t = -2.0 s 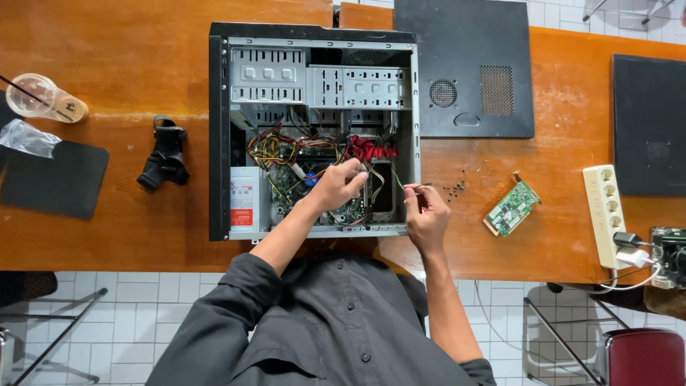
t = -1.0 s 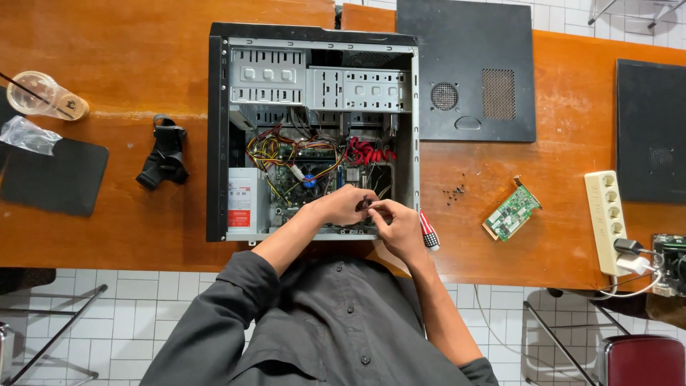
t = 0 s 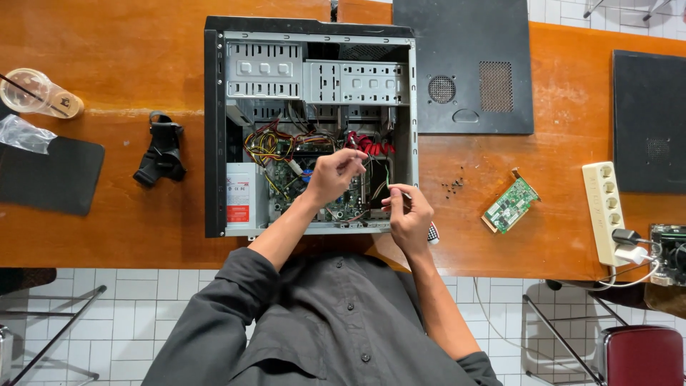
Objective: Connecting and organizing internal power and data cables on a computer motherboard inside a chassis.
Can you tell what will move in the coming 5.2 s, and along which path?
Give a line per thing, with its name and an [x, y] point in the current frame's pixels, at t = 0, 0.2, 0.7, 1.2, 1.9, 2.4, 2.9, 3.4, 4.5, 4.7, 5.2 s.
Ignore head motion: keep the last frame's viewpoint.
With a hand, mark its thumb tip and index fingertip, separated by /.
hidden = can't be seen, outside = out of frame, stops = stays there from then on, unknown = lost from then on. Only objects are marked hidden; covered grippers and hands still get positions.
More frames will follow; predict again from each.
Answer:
coiled red SATA cable bundle: [369, 145] [369, 145] [369, 145] [369, 145] [348, 146] [352, 142] [353, 144] [354, 147] [366, 147] stops
left hand: [359, 160]/[367, 156] [345, 147]/[354, 148] [337, 144]/[347, 150] [362, 196]/[385, 193] [356, 207]/[367, 210] [354, 206]/[366, 206] [349, 202]/[356, 197] [347, 201]/[354, 195] [406, 234]/[389, 222] [413, 250]/[408, 233] [386, 204]/[367, 217]
right hand: [396, 188]/[388, 188] [413, 188]/[400, 183] [418, 191]/[414, 183] [363, 201]/[363, 197] [349, 165]/[366, 166] [341, 168]/[359, 148] [342, 166]/[358, 140] [343, 166]/[357, 144] [388, 185]/[389, 169] [397, 187]/[391, 177] [383, 204]/[385, 201]

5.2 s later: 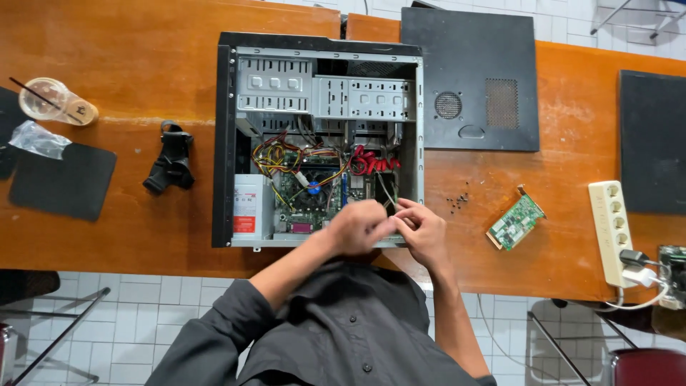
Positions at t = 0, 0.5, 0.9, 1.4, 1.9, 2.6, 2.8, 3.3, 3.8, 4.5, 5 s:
green and white twisted wire: [385, 190] [402, 191] [401, 193] [391, 207] hidden hidden hidden hidden hidden hidden hidden
left hand: [394, 221]/[375, 233] [380, 192]/[381, 181] [365, 185]/[368, 181] [362, 190]/[371, 172] [373, 180]/[371, 171] [358, 172]/[360, 172] [356, 178]/[359, 177] [349, 166]/[352, 163] [302, 151]/[305, 149] [306, 153]/[308, 151] [329, 142]/[335, 126]
right hand: [390, 220]/[393, 217] [416, 213]/[418, 208] [422, 211]/[425, 206] [391, 229]/[391, 229] [379, 190]/[389, 192] [391, 189]/[394, 189] [383, 186]/[393, 181] [370, 195]/[374, 175] [348, 186]/[363, 175] [358, 181]/[373, 183] [365, 180]/[374, 179]

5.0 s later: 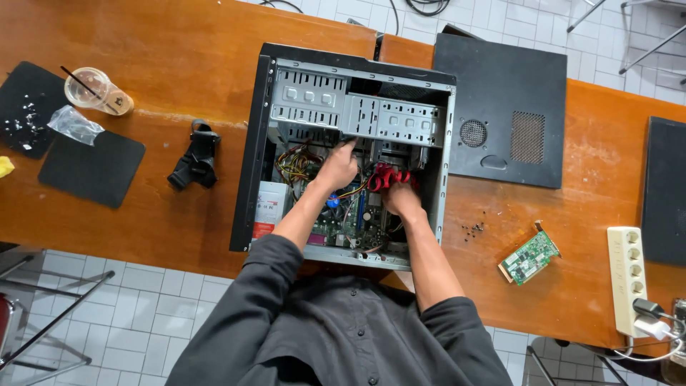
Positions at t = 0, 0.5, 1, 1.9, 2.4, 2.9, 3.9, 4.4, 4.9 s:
left hand: [352, 158]/[359, 143] [362, 153]/[362, 148] [364, 148]/[367, 143] [354, 189]/[355, 182] [359, 176]/[364, 169] [359, 178]/[368, 176] [361, 176]/[372, 171] [364, 176]/[376, 176] [372, 193]/[376, 178]
right hand: [381, 198]/[390, 197] [379, 195]/[385, 200] [378, 199]/[387, 204] [380, 199]/[387, 199] [382, 197]/[388, 198] [386, 196]/[387, 196] [380, 191]/[384, 187] [375, 183]/[370, 185] [379, 184]/[376, 190]

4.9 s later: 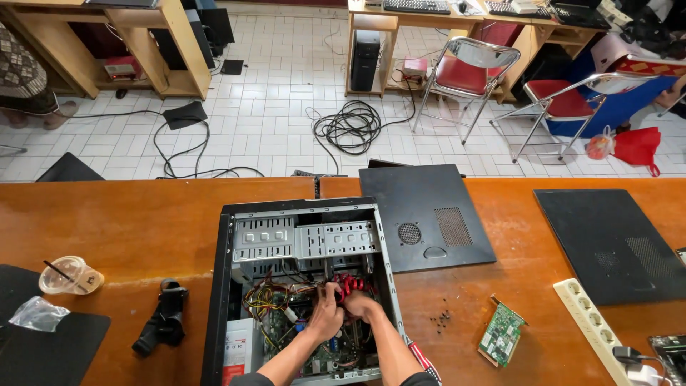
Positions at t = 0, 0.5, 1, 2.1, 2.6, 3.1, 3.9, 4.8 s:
left hand: [337, 309]/[338, 294] [338, 303]/[338, 297] [339, 288]/[337, 289] [347, 288]/[328, 283] [345, 286]/[327, 283] [343, 285]/[326, 282] [304, 306]/[308, 301] [302, 305]/[305, 303]
right hand: [343, 299]/[341, 305] [342, 299]/[338, 305] [356, 295]/[353, 297] [341, 293]/[338, 291] [340, 290]/[337, 291] [345, 290]/[340, 293] [361, 300]/[364, 306] [379, 332]/[381, 338]

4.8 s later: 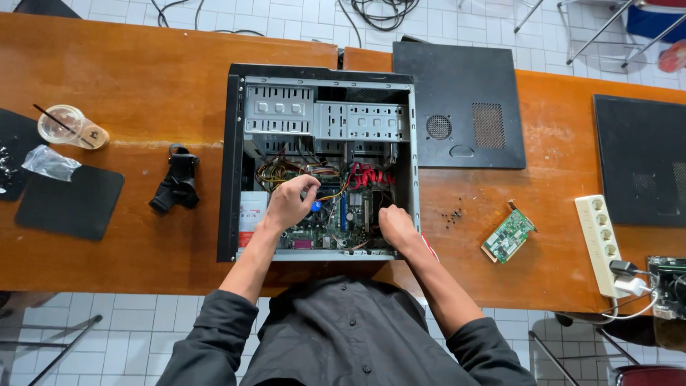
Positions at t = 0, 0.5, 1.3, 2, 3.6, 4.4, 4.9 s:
left hand: [315, 187]/[319, 186] [315, 187]/[320, 187] [316, 188]/[319, 187] [372, 217]/[367, 205] [372, 202]/[374, 202] [379, 227]/[378, 232] [376, 206]/[377, 209]
right hand: [388, 222]/[389, 228] [386, 231]/[385, 233] [388, 213]/[388, 217] [419, 221]/[416, 214] [255, 358]/[271, 344] unknown

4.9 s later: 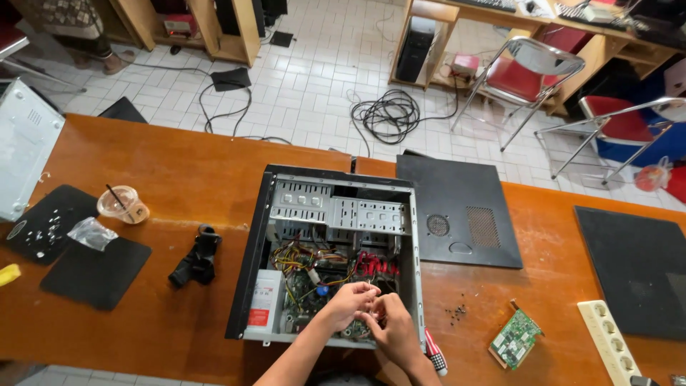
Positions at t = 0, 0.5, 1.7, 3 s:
orange and white twisted wire: [374, 289] [368, 300] [389, 284] [392, 297]
left hand: [378, 293]/[379, 296] [363, 297]/[363, 310] [308, 300]/[310, 300] [304, 300]/[305, 304]
right hand: [362, 315]/[373, 314] [371, 318]/[370, 316] [387, 301]/[386, 290] [416, 302]/[414, 295]

